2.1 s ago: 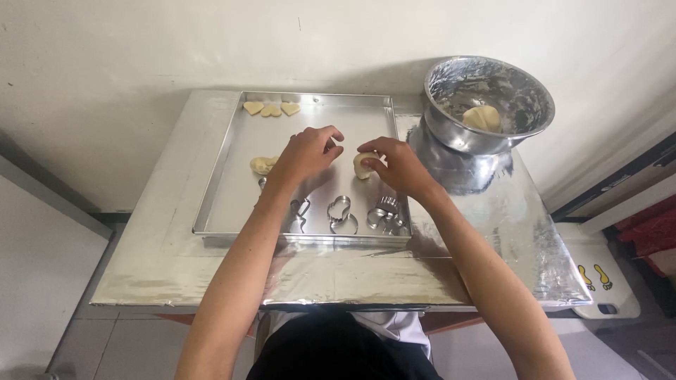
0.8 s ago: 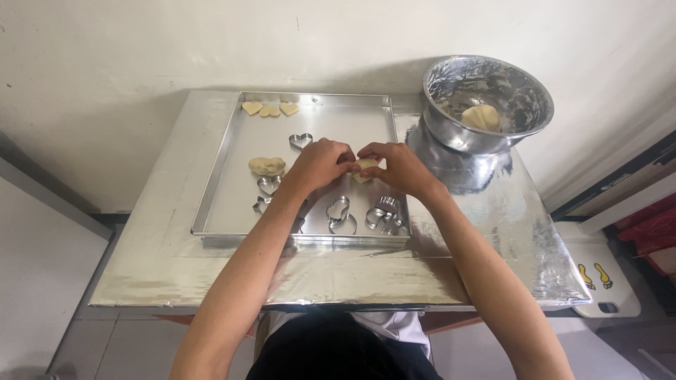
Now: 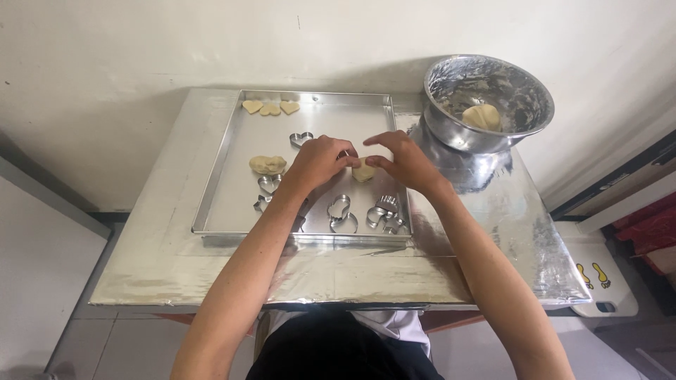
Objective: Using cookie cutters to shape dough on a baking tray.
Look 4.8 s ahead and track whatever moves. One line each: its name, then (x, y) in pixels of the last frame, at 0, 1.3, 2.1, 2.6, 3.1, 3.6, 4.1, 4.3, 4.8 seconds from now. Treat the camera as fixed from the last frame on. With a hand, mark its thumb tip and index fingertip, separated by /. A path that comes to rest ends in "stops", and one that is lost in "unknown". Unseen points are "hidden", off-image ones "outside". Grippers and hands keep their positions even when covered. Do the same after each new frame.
left hand: (357, 162)/(353, 160) (360, 171)/(358, 166) (358, 173)/(356, 165) (360, 175)/(357, 165) (359, 177)/(358, 166) (359, 174)/(355, 159) (319, 149)/(326, 144) (304, 161)/(311, 159) (315, 181)/(322, 173)
right hand: (366, 163)/(364, 144) (364, 170)/(365, 142) (364, 171)/(364, 143) (362, 172)/(364, 145) (362, 172)/(363, 146) (361, 173)/(361, 154) (368, 171)/(367, 162) (370, 175)/(369, 164) (373, 159)/(367, 156)

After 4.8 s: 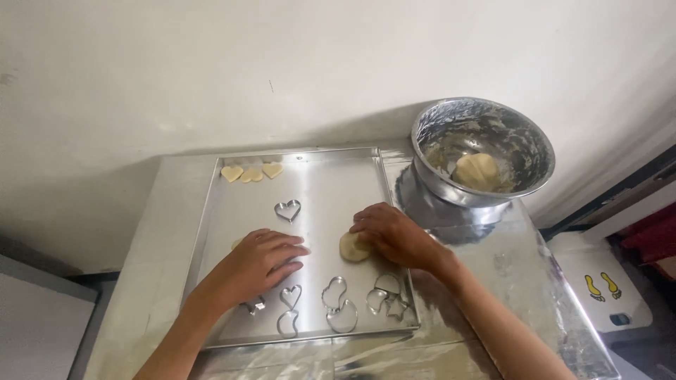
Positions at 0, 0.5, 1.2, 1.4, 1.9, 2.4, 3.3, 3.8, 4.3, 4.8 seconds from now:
round piece of dough: (356, 247) (351, 247) (353, 256) (359, 257) (355, 267) (350, 259) (352, 269) (351, 275) (360, 263) (358, 259)
left hand: (297, 268)/(305, 255) (275, 251)/(278, 239) (272, 259)/(265, 248) (267, 264)/(265, 249) (263, 246)/(270, 237) (265, 244)/(273, 235) (259, 237)/(267, 233) (255, 238)/(263, 234) (256, 230)/(264, 225) (256, 238)/(263, 231)
right hand: (360, 238)/(354, 233) (351, 243)/(347, 232) (357, 249)/(352, 242) (344, 215)/(342, 215) (309, 231)/(322, 204) (301, 227)/(316, 194) (312, 223)/(319, 214) (302, 232)/(307, 222) (290, 261)/(302, 223) (295, 233)/(316, 196)

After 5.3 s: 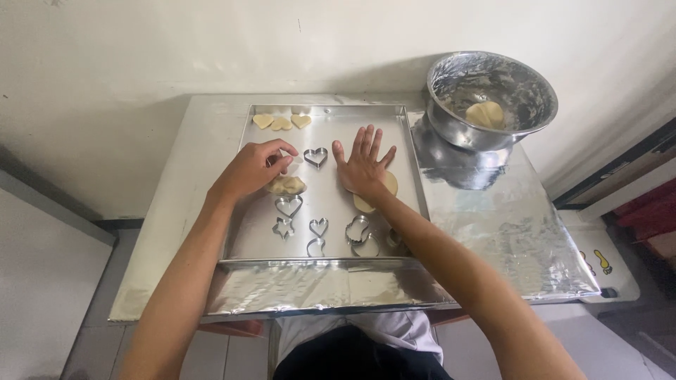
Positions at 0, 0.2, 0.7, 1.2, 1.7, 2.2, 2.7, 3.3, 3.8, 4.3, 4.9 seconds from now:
right hand: (336, 140)/(362, 130) (347, 126)/(371, 125) (364, 134)/(360, 126) (337, 191)/(338, 147) (340, 175)/(342, 143) (351, 151)/(362, 131) (358, 146)/(367, 127) (338, 173)/(337, 141) (349, 143)/(362, 126) (335, 148)/(353, 117) (324, 153)/(339, 120)

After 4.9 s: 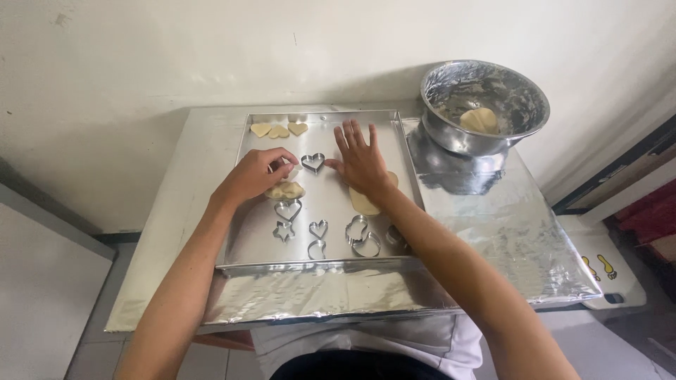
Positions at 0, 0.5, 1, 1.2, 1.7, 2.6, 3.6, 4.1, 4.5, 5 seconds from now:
round piece of dough: (373, 193) (372, 192) (373, 192) (374, 190) (378, 189) (370, 190) (382, 210) stops
metal baking tray: (324, 184) (324, 184) (324, 184) (324, 184) (324, 184) (324, 184) (338, 203) stops
left hand: (288, 169)/(294, 167) (288, 169)/(292, 167) (286, 170)/(291, 167) (286, 169)/(292, 167) (285, 168)/(291, 166) (287, 169)/(293, 166) (295, 176)/(298, 168) (302, 175)/(302, 169) stops
right hand: (323, 162)/(337, 130) (333, 163)/(325, 140) (324, 170)/(327, 143) (312, 175)/(317, 151) (313, 175)/(319, 159) (341, 147)/(357, 128) (352, 165)/(356, 148) (343, 210)/(342, 172) (338, 207)/(337, 170) (333, 205)/(335, 169)

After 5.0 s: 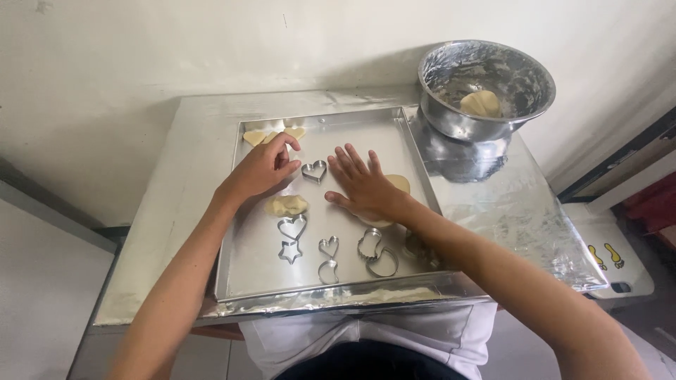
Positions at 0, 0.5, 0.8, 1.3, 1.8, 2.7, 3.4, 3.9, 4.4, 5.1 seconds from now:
left hand: (296, 166)/(295, 150) (292, 170)/(294, 148) (293, 169)/(295, 148) (293, 171)/(297, 149) (293, 168)/(297, 149) (295, 170)/(299, 156) (295, 170)/(299, 157) (284, 154)/(281, 141) stops
right hand: (328, 198)/(330, 161) (342, 180)/(344, 157) (337, 191)/(337, 168) (330, 204)/(329, 168) (360, 153)/(365, 137) (352, 154)/(362, 130) (340, 161)/(357, 126) (328, 166)/(338, 142) (333, 146)/(348, 133) (336, 142)/(350, 128)

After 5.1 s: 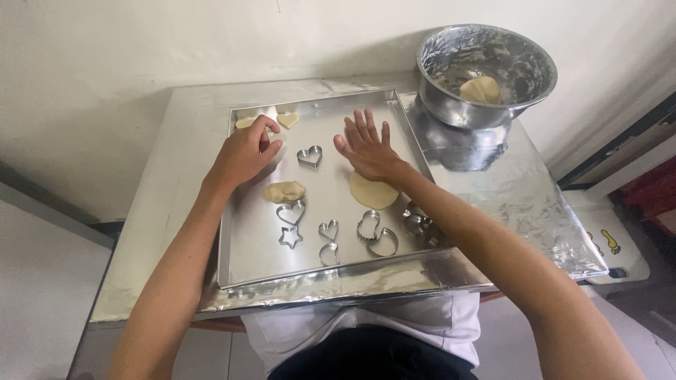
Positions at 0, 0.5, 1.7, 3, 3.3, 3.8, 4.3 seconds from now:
left hand: (277, 146)/(275, 133) (274, 140)/(267, 120) (281, 145)/(274, 117) (279, 152)/(277, 128) stops
right hand: (334, 134)/(348, 120) (336, 129)/(349, 121) (360, 128)/(353, 123) (352, 138)/(369, 131) (347, 142)/(361, 124) (344, 146)/(359, 122) (344, 136)/(361, 116)

